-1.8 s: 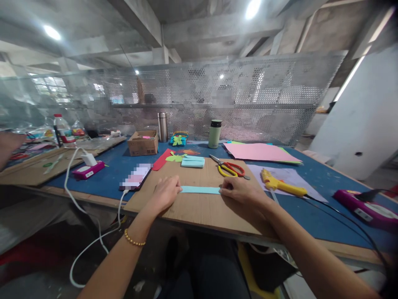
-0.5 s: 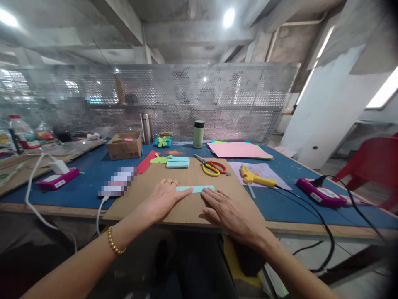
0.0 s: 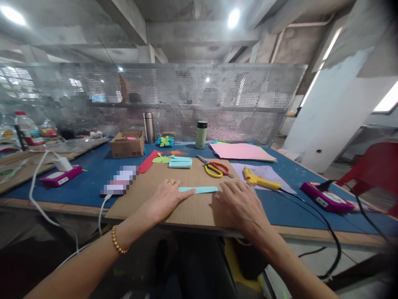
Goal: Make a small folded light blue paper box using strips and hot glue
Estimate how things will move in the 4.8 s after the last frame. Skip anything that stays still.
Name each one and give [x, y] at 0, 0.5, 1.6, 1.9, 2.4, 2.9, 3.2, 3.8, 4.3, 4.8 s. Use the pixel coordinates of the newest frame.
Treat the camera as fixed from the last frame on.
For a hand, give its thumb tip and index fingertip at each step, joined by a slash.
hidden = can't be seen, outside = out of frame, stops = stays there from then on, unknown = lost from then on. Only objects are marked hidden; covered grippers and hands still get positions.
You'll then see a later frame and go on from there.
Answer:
left hand: [179, 194]/[196, 189] [187, 198]/[190, 192] [175, 197]/[181, 191] [164, 199]/[171, 191] [168, 201]/[177, 192] [164, 200]/[168, 194] [173, 198]/[175, 194] [178, 203]/[192, 190] [179, 204]/[191, 190] [162, 200]/[164, 196]
right hand: [213, 197]/[215, 194] [192, 207]/[192, 193] [193, 206]/[193, 191] [193, 206]/[193, 192] [193, 205]/[193, 194] [195, 204]/[193, 198] [194, 203]/[194, 198] [203, 203]/[202, 200] [198, 201]/[194, 195] [194, 205]/[191, 195]

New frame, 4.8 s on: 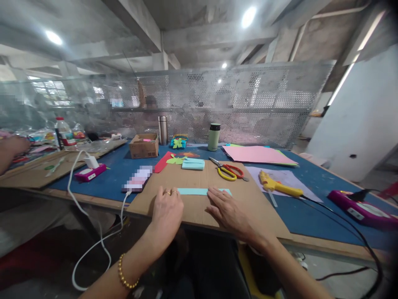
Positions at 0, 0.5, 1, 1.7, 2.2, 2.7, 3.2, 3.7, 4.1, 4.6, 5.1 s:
left hand: [176, 199]/[177, 196] [199, 200]/[200, 195] [195, 200]/[200, 193] [199, 191]/[200, 195] [196, 190]/[200, 195] [201, 189]/[205, 190] [198, 187]/[198, 192] [198, 186]/[196, 189] [197, 186]/[196, 188] [198, 186]/[203, 183] [205, 189]/[215, 188]
right hand: [207, 207]/[204, 196] [208, 206]/[205, 195] [221, 207]/[218, 196] [223, 195]/[223, 201] [221, 191]/[221, 197] unknown

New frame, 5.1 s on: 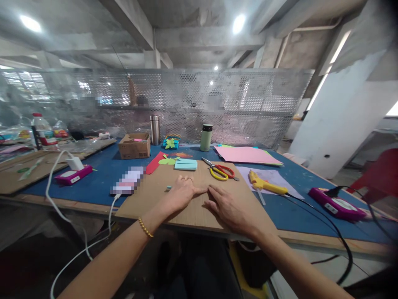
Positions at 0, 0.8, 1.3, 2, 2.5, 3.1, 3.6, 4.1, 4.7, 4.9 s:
left hand: [198, 189]/[208, 189] [198, 190]/[202, 190] [176, 187]/[175, 190] [166, 187]/[165, 187] [208, 212]/[200, 191] [182, 207]/[166, 190] [211, 209]/[197, 189] [210, 209]/[196, 189] stops
right hand: [208, 199]/[206, 194] [199, 200]/[201, 192] [196, 203]/[194, 191] [196, 202]/[194, 191] [202, 206]/[195, 201] [197, 203]/[195, 195] [200, 201]/[197, 197] [214, 195]/[218, 193] [212, 199]/[215, 195] [202, 203]/[197, 194]

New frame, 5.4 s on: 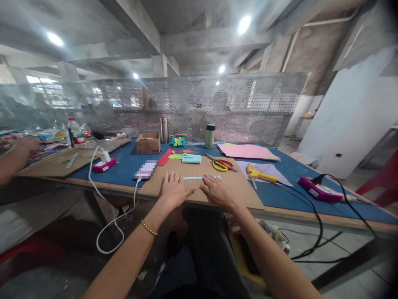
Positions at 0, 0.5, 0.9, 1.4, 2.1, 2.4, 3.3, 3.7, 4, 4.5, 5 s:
light blue paper strip: [197, 178] [199, 178] [198, 178] [198, 179] [207, 178] [193, 177] [194, 177] [194, 177] [197, 177] stops
yellow hot glue gun: [259, 174] [259, 174] [259, 174] [259, 174] [259, 174] [259, 174] [259, 174] [259, 174] [259, 174] [257, 174] [240, 172]
left hand: [196, 187]/[183, 176] [203, 189]/[199, 180] [202, 189]/[199, 180] [208, 179]/[204, 179] [205, 180]/[205, 180] [203, 175]/[204, 174] [206, 179]/[207, 184] [180, 212]/[170, 217] [195, 177]/[191, 178] [195, 176]/[195, 177] [197, 177]/[196, 177]
right hand: [201, 185]/[202, 185] [207, 184]/[211, 186] [206, 187]/[205, 188] [217, 177]/[216, 181] [222, 169]/[221, 174] [220, 168]/[222, 178] [222, 173]/[218, 188] [248, 179]/[248, 183] [272, 178]/[269, 174] [260, 179]/[261, 174] [240, 178]/[239, 185]

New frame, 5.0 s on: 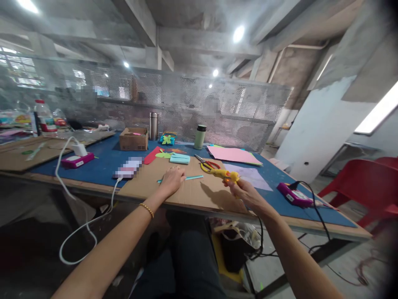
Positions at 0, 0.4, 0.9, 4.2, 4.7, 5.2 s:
light blue paper strip: [185, 179] [184, 179] [184, 178] [175, 179] stops
yellow hot glue gun: [228, 175] [212, 177] [211, 176] hidden hidden [189, 173]
left hand: [185, 177]/[183, 178] [184, 177]/[183, 178] [184, 177]/[183, 178] [166, 178]/[167, 180] stops
right hand: [227, 181]/[226, 187] [214, 182]/[218, 192] [214, 180]/[215, 188] unknown

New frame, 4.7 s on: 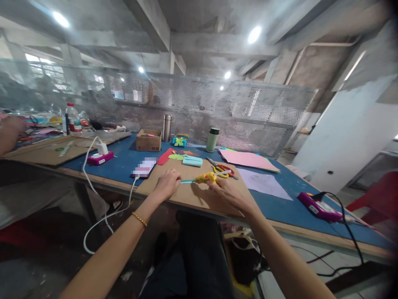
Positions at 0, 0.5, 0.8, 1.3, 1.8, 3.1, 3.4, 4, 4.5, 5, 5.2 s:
light blue paper strip: [188, 182] [188, 182] [188, 181] [187, 182] [184, 182] [178, 182] [177, 182] [191, 181] [194, 181] [192, 182] [191, 182]
yellow hot glue gun: hidden [207, 177] [206, 177] [205, 177] [201, 177] [192, 176] [192, 176] [219, 175] [251, 190] [255, 193] [255, 193]
left hand: [179, 180]/[180, 182] [178, 180]/[180, 182] [178, 180]/[180, 182] [173, 180]/[177, 179] stops

